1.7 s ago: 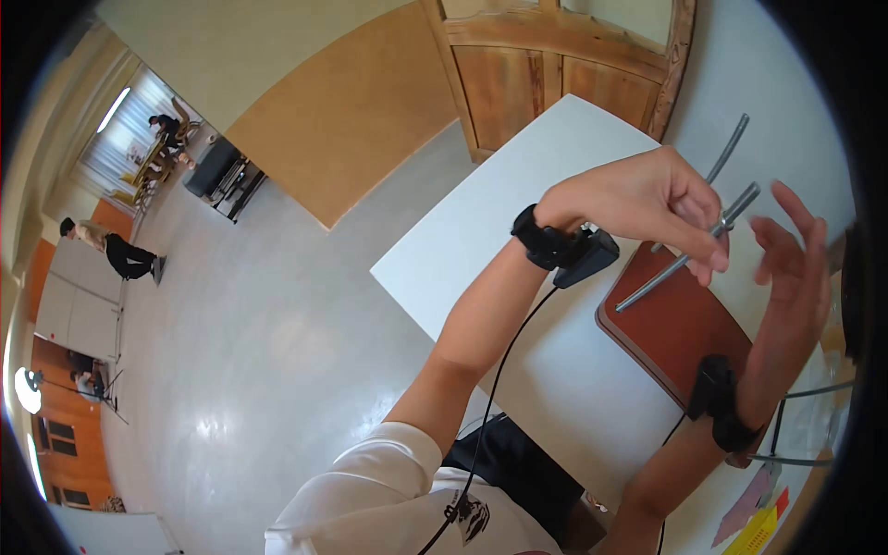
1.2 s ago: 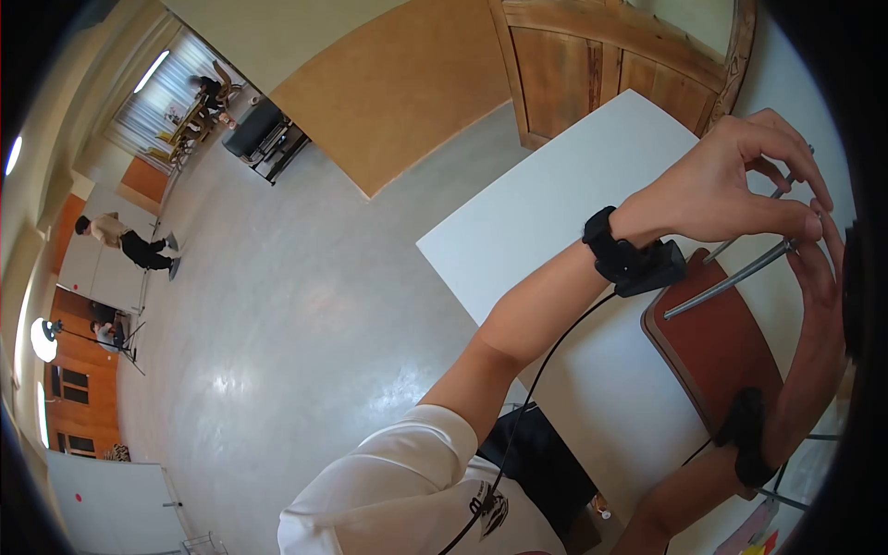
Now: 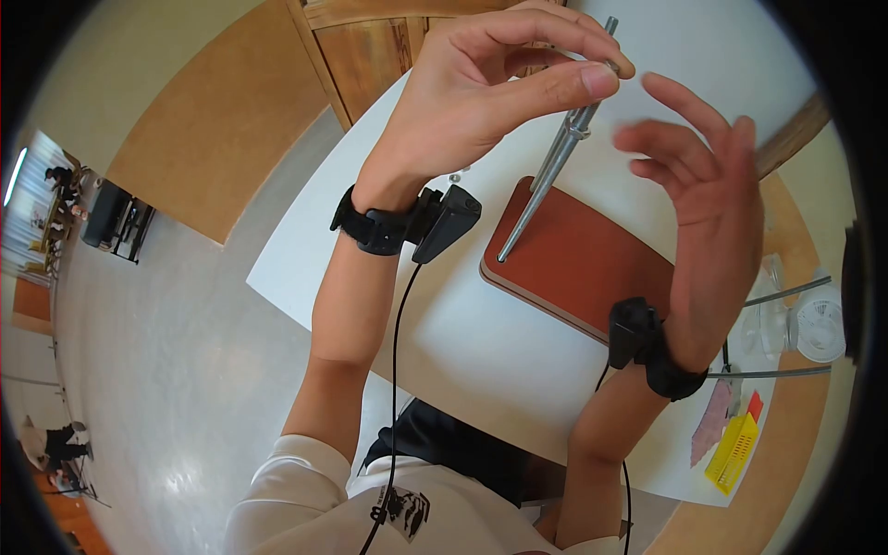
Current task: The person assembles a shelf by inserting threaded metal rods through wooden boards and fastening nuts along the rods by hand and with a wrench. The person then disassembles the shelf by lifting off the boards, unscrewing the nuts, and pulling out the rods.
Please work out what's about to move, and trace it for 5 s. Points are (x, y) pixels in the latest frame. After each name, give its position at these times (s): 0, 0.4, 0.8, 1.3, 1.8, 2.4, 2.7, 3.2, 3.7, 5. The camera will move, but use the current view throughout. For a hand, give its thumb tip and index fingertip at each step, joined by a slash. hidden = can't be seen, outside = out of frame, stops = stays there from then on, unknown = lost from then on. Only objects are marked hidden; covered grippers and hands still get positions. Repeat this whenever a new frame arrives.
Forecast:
silver flange nut: (577, 129) (577, 129) (578, 133) (579, 140) (578, 134) (577, 137) (575, 137) (575, 141) (576, 149) (576, 152)
left hand: (592, 89)/(611, 63) (590, 85)/(608, 64) (597, 91)/(616, 69) (600, 102)/(623, 80) (595, 94)/(611, 68) (592, 86)/(612, 66) (592, 94)/(608, 71) (591, 92)/(610, 72) (599, 101)/(622, 81) (596, 100)/(615, 80)
right hand: (755, 128)/(648, 90) (748, 123)/(660, 96) (596, 147)/(600, 85) (579, 142)/(578, 96) (670, 119)/(637, 98) (699, 113)/(616, 95) (716, 111)/(634, 86) (703, 114)/(620, 90) (672, 128)/(633, 98) (601, 153)/(581, 126)

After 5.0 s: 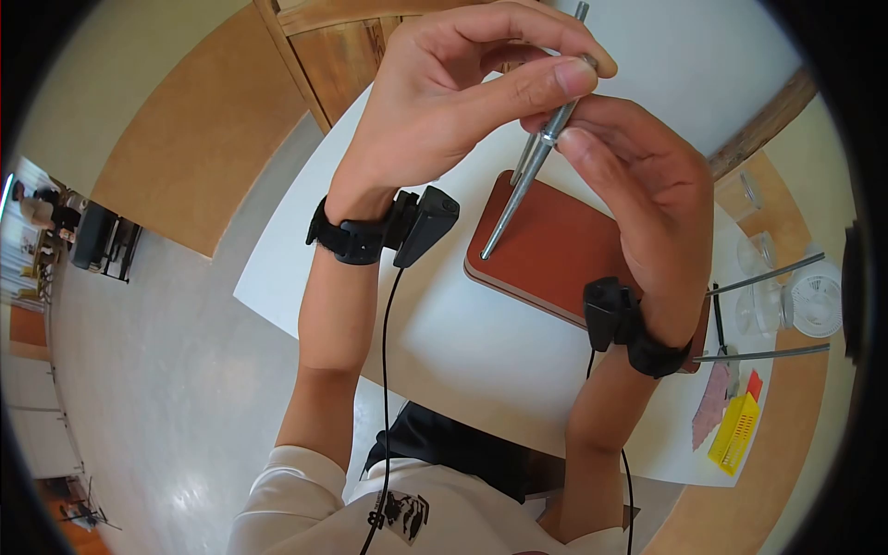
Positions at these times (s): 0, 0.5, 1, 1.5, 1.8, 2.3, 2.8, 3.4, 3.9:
silver flange nut: (549, 137) (551, 132) (547, 133) (545, 134) (546, 136) (544, 140) (551, 143) (570, 142) (586, 142)
left hand: (566, 80)/(586, 58) (581, 82)/(589, 57) (563, 74)/(581, 55) (564, 78)/(587, 51) (582, 76)/(587, 55) (574, 78)/(587, 51) (574, 89)/(588, 58) (504, 44)/(525, 29) (448, 31)/(478, 5)
right hand: (575, 137)/(553, 110) (584, 134)/(581, 83) (649, 95)/(613, 76) (698, 88)/(605, 57) (743, 110)/(655, 77) (710, 131)/(643, 74) (722, 141)/(627, 76) (623, 129)/(576, 105) (617, 95)/(595, 133)

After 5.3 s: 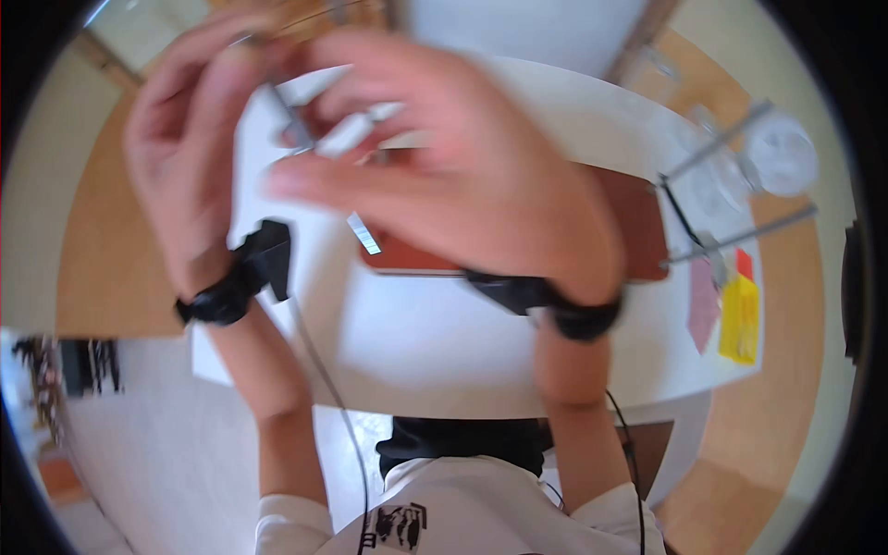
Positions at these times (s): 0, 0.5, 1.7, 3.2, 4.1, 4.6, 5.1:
silver flange nut: (304, 148) (306, 152) (301, 157) (309, 152) (309, 157) (302, 160) (311, 167)
left hand: (235, 63)/(252, 23) (261, 71)/(277, 32) (250, 84)/(263, 39) (277, 70)/(284, 31) (276, 70)/(283, 39) (267, 71)/(279, 38) (281, 72)/(291, 32)
right hand: (289, 194)/(300, 109) outside/(366, 41) outside/(360, 41) outside/(371, 59) (333, 154)/(309, 95) (296, 177)/(282, 129) (322, 164)/(305, 125)

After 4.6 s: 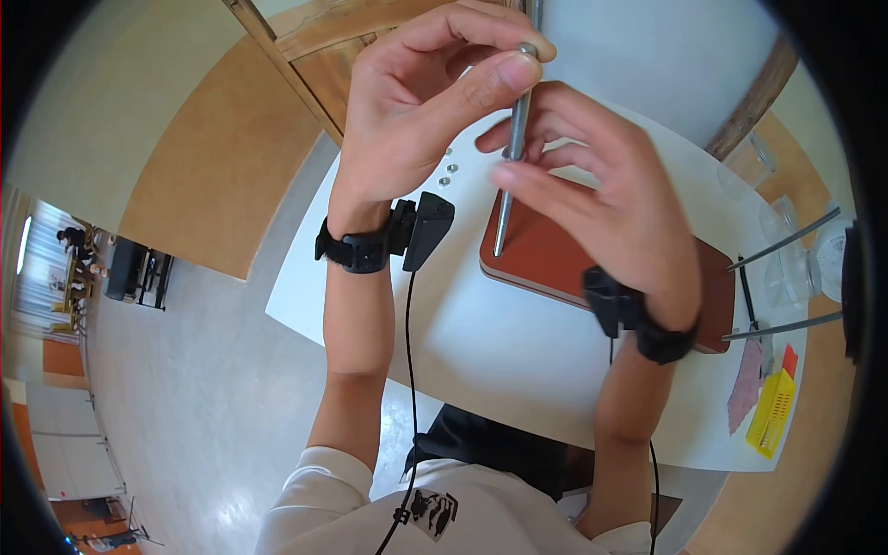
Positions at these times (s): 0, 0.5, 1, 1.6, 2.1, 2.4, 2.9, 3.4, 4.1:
left hand: (513, 75)/(522, 52) (530, 84)/(542, 56) (525, 78)/(536, 52) (515, 78)/(527, 53) (496, 60)/(517, 41) (459, 49)/(491, 38) (519, 70)/(520, 52) stops
right hand: (505, 167)/(500, 124) (526, 164)/(516, 128) (522, 168)/(513, 122) (495, 164)/(509, 126) (527, 174)/(547, 162) (522, 199)/(536, 180) (492, 177)/(535, 157) (511, 145)/(531, 146) (626, 75)/(553, 84)

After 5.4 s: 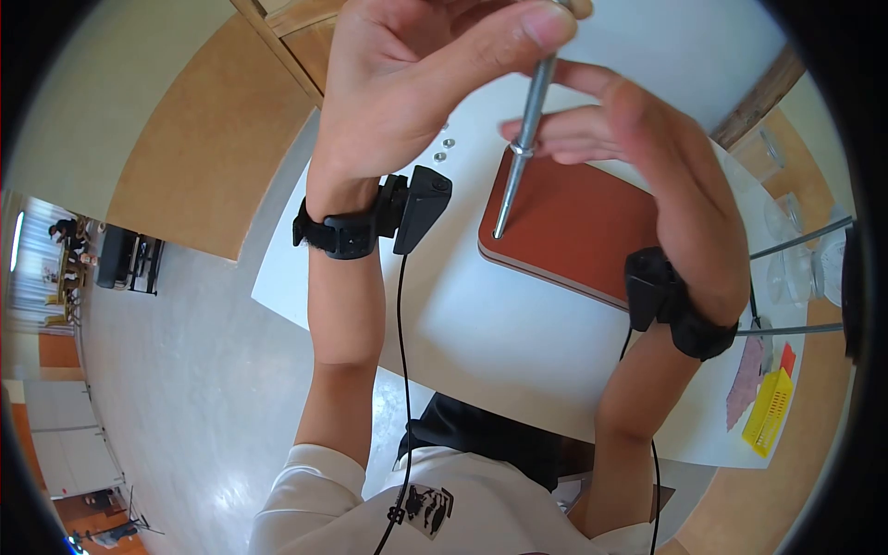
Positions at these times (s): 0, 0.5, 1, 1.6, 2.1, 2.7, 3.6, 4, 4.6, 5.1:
left hand: (533, 25)/outside (536, 32)/outside (522, 20)/outside (537, 22)/outside (530, 31)/outside (541, 48)/(561, 8) (543, 44)/(558, 6) (545, 42)/(562, 3) (556, 37)/(571, 5) (541, 37)/(557, 0)
right hand: (631, 81)/(543, 70) (691, 50)/(598, 66) (704, 49)/(618, 59) (622, 88)/(557, 42) (604, 102)/(537, 62) (638, 69)/(576, 68) (638, 81)/(568, 90) (675, 50)/(580, 37) (540, 170)/(508, 135) (564, 178)/(538, 119)

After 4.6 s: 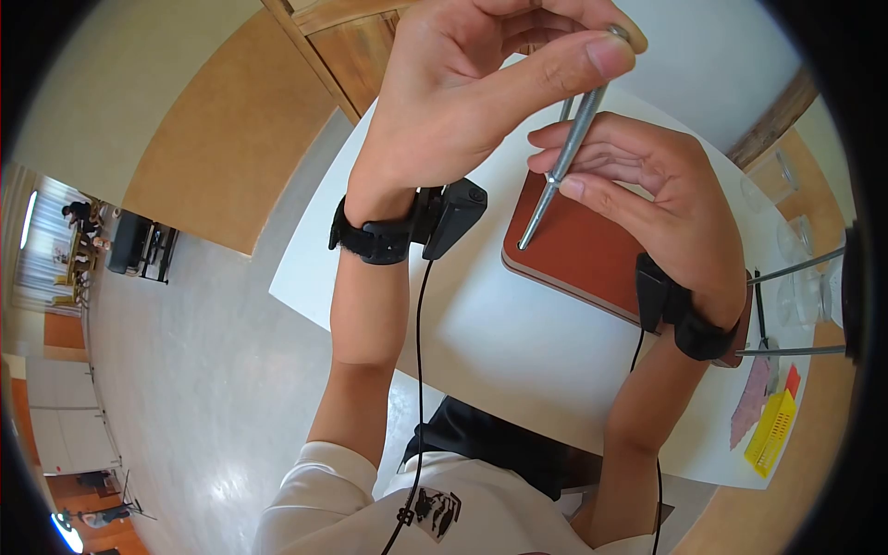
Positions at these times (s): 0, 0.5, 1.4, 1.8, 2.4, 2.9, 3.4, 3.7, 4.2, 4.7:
left hand: (599, 60)/(613, 30) (586, 59)/(601, 25) (594, 60)/(611, 34) (595, 56)/(606, 28) (582, 74)/(591, 48) (590, 66)/(614, 35) (593, 69)/(617, 32) (585, 57)/(603, 21) (595, 65)/(611, 24) (598, 66)/(610, 21)
right hand: (573, 184)/(544, 148) (595, 193)/(573, 135) (566, 189)/(541, 131) (561, 196)/(551, 131) (544, 192)/(534, 137) (561, 186)/(542, 130) (630, 165)/(587, 125) (627, 159)/(580, 110) (623, 174)/(579, 108) (631, 184)/(599, 108)

